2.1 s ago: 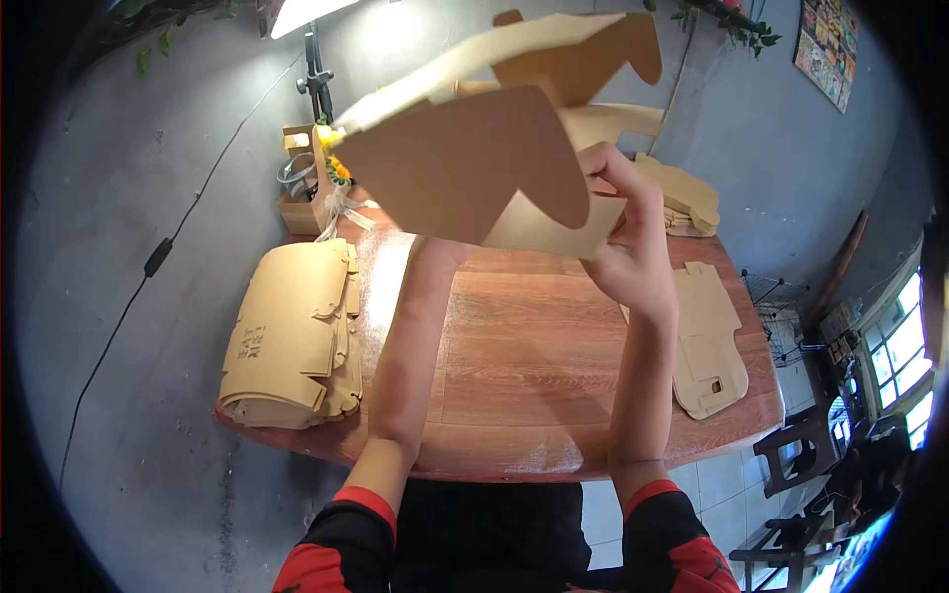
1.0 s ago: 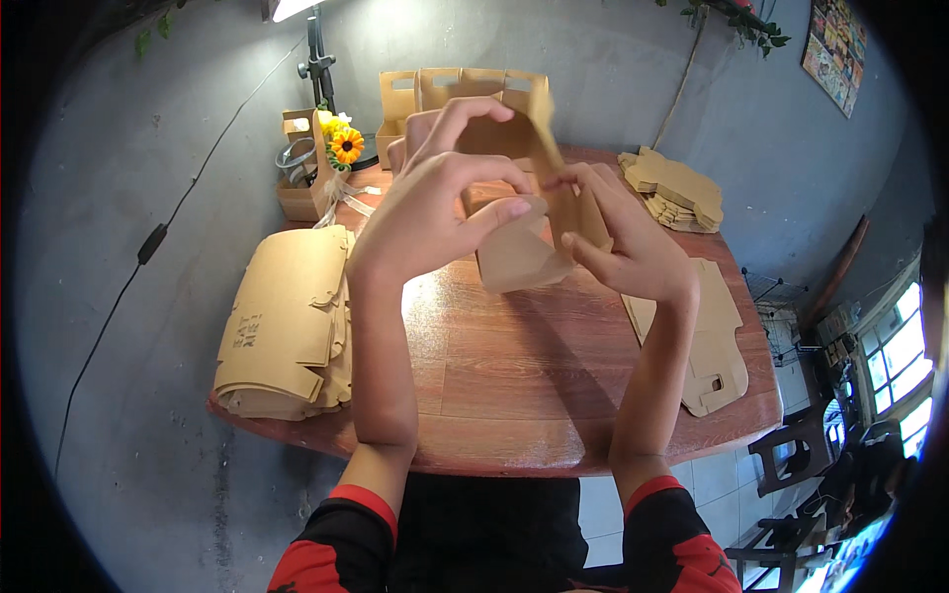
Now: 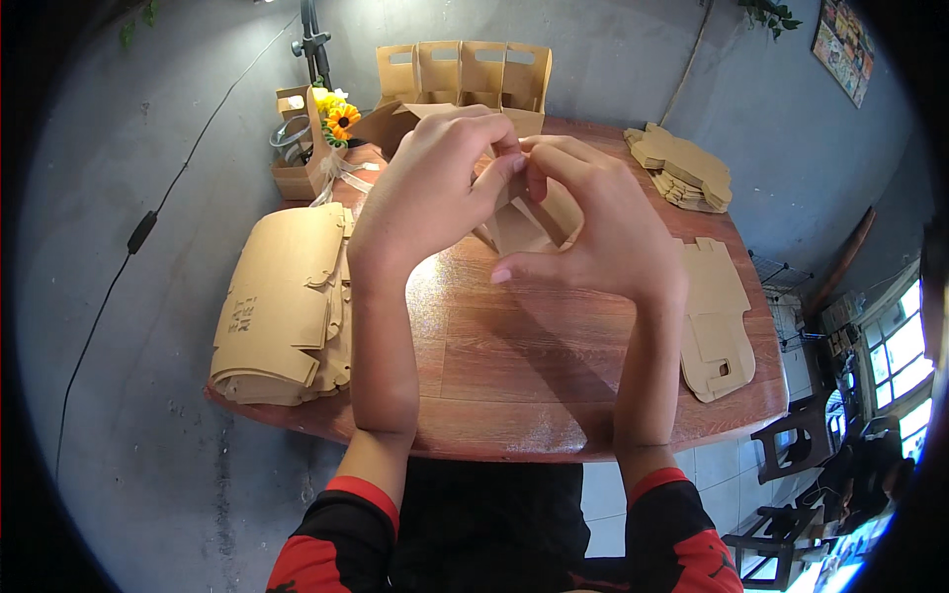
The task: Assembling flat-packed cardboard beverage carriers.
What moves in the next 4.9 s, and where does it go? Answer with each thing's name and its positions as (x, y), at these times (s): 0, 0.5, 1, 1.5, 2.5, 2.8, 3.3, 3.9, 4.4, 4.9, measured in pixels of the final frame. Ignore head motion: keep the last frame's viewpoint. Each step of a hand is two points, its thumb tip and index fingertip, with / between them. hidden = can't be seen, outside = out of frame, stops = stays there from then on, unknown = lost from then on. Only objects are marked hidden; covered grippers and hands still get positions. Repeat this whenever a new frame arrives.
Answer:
brown cardboard drink carrier: (512, 193) (513, 182) (495, 166) (500, 164) (500, 171) (499, 185) (511, 192) (543, 175) (547, 205) (534, 223)
left hand: (512, 156)/(499, 153) (509, 140)/(507, 130) (399, 110)/(376, 77) (425, 145)/(427, 138) (471, 185)/(472, 135) (452, 213)/(479, 159) (461, 234)/(503, 139) (515, 213)/(521, 119) (497, 270)/(571, 188) (492, 270)/(545, 218)
right hand: (497, 264)/(530, 187) (494, 203)/(527, 168) (542, 183)/(579, 160) (554, 193)/(583, 166) (559, 211)/(573, 178) (564, 213)/(578, 181) (586, 206)/(600, 175) (614, 194)/(628, 166) (624, 204)/(638, 173) (614, 222)/(623, 186)

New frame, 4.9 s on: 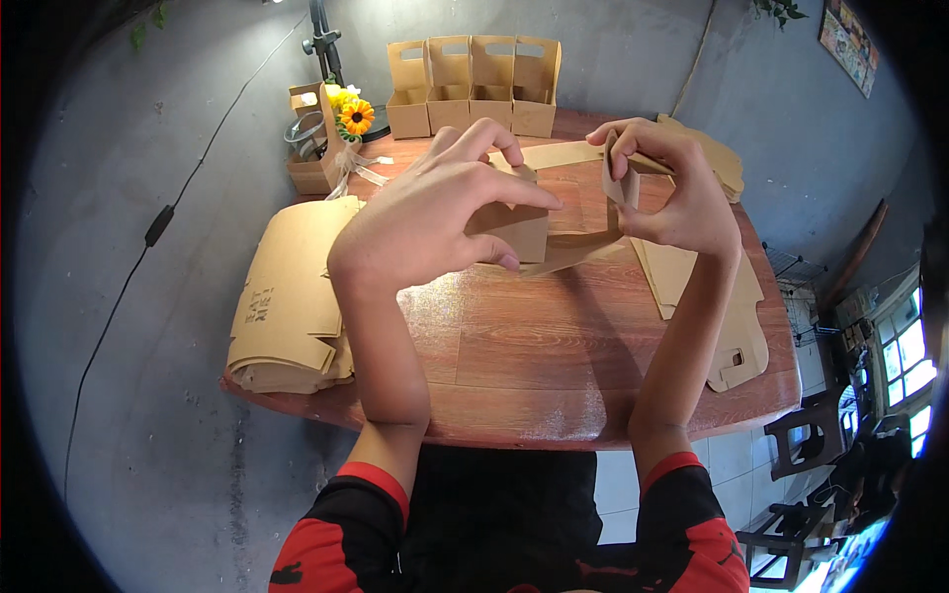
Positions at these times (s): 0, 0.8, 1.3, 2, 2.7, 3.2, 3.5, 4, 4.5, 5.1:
brown cardboard drink carrier: (546, 211) (553, 203) (547, 200) (546, 165) (549, 163) (546, 157) (538, 149) (532, 164) (514, 174) (511, 174)
left hand: (506, 257)/(556, 205) (517, 230)/(520, 212) (518, 198)/(521, 178) (525, 165)/(515, 136) (518, 198)/(521, 149) (521, 183)/(500, 149) (516, 179)/(499, 140) (503, 190)/(494, 154) (495, 217)/(488, 194) (469, 198)/(473, 189)
right hand: (624, 209)/(631, 174) (619, 218)/(620, 191) (597, 228)/(593, 205) (611, 199)/(614, 176) (615, 198)/(620, 182) (600, 196)/(598, 180) (593, 180)/(589, 144) (562, 199)/(565, 148) (543, 224)/(543, 167) (540, 209)/(539, 168)

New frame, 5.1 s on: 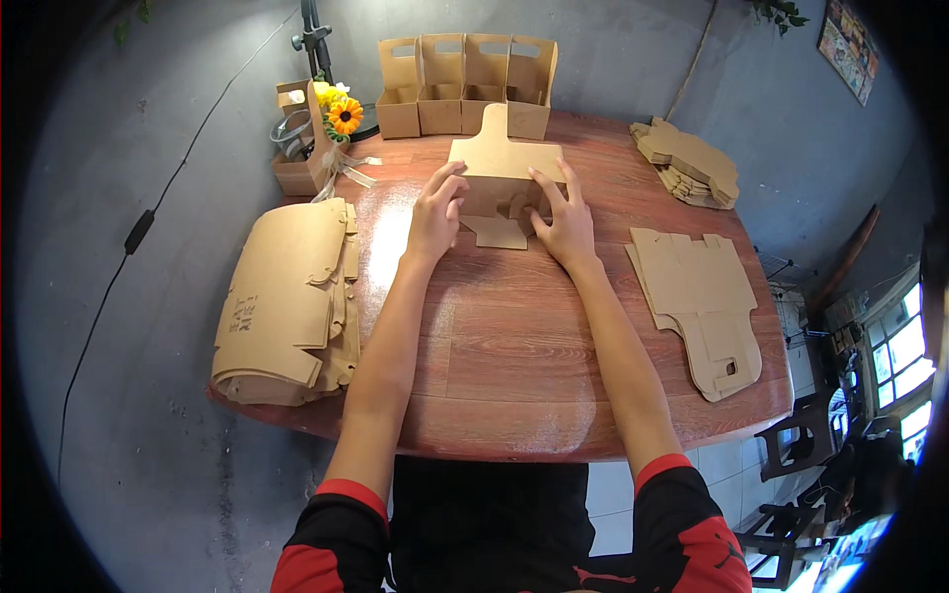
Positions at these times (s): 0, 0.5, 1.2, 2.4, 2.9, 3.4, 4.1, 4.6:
left hand: (457, 199)/(462, 191) (479, 224)/(472, 206) (496, 229)/(477, 210) (462, 207)/(469, 189) (482, 206)/(471, 192) (466, 196)/(458, 164) (466, 195)/(452, 164) (471, 200)/(457, 181)
right hand: (531, 212)/(531, 169) (539, 214)/(531, 170) (518, 221)/(533, 164) (531, 205)/(543, 164) (538, 200)/(552, 161) (537, 218)/(525, 168) (542, 205)/(541, 192) (539, 204)/(553, 171)

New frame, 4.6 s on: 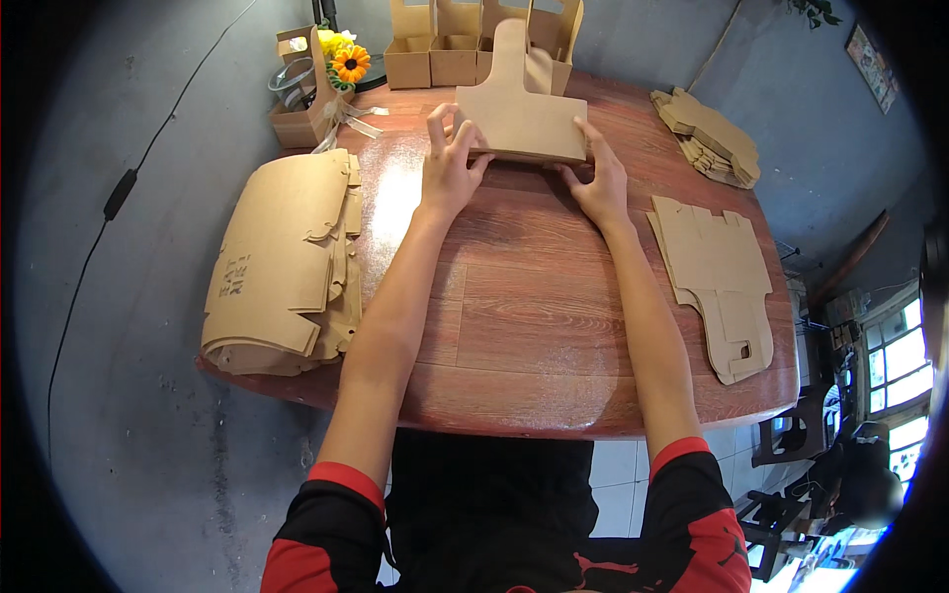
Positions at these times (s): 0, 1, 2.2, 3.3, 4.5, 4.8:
brown cardboard drink carrier: (519, 116) (548, 134) (614, 108) (600, 53) (642, 54) (642, 54)
left hand: (489, 156)/(475, 135) (512, 174)/(502, 129) (564, 157)/(578, 114) (585, 97)/(589, 58) (680, 317)/(708, 289) (716, 296)/(718, 283)
right hand: (561, 165)/(579, 131) (588, 153)/(596, 160) (659, 164)/(648, 159) (654, 160)/(643, 158) (630, 155)/(639, 150) (631, 155)/(641, 151)

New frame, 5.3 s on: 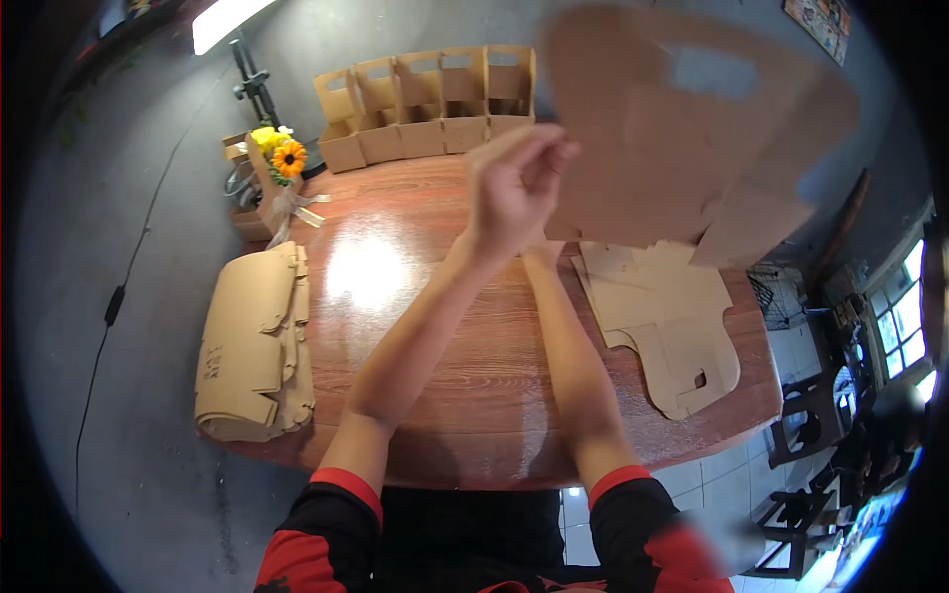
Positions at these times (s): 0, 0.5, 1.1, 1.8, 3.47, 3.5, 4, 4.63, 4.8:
brown cardboard drink carrier: (682, 141) (371, 94) (407, 88) (393, 57) (368, 55) (367, 54) (413, 34) (425, 31) (417, 40)
left hand: (582, 154)/(574, 145) (231, 156)/(240, 150) (295, 133)/(268, 119) (315, 143)/(248, 112) (335, 153)/(173, 142) (335, 155)/(170, 144) (382, 155)/(211, 122) (391, 138)/(213, 132) (375, 135)/(206, 134)
right hand: (539, 195)/(556, 183) (591, 147)/(583, 138) (535, 108)/(552, 69) (491, 128)/(614, 18) (437, 152)/(631, 22) (433, 154)/(631, 19) (491, 129)/(784, 106) (526, 105)/(691, 48) (511, 108)/(661, 59)

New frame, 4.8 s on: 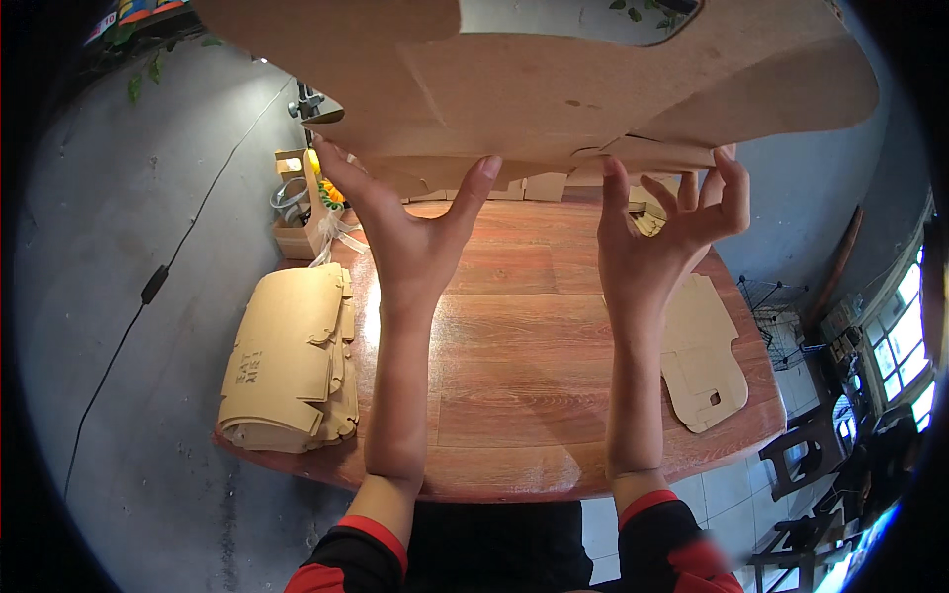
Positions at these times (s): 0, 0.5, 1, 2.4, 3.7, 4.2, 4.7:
brown cardboard drink carrier: (534, 96) (535, 90) (551, 90) (577, 244) (619, 264) (590, 287) (553, 214)
left hand: (495, 165)/(325, 128) (516, 167)/(362, 115) (518, 168)/(372, 118) (419, 171)/(395, 126) (556, 246)/(559, 122) (513, 260)/(487, 113) (466, 198)/(460, 137)
right hand: (603, 162)/(710, 141) (572, 178)/(636, 110) (587, 178)/(654, 105) (667, 170)/(699, 135) (609, 259)/(495, 134) (681, 276)/(519, 159) (550, 259)/(492, 197)

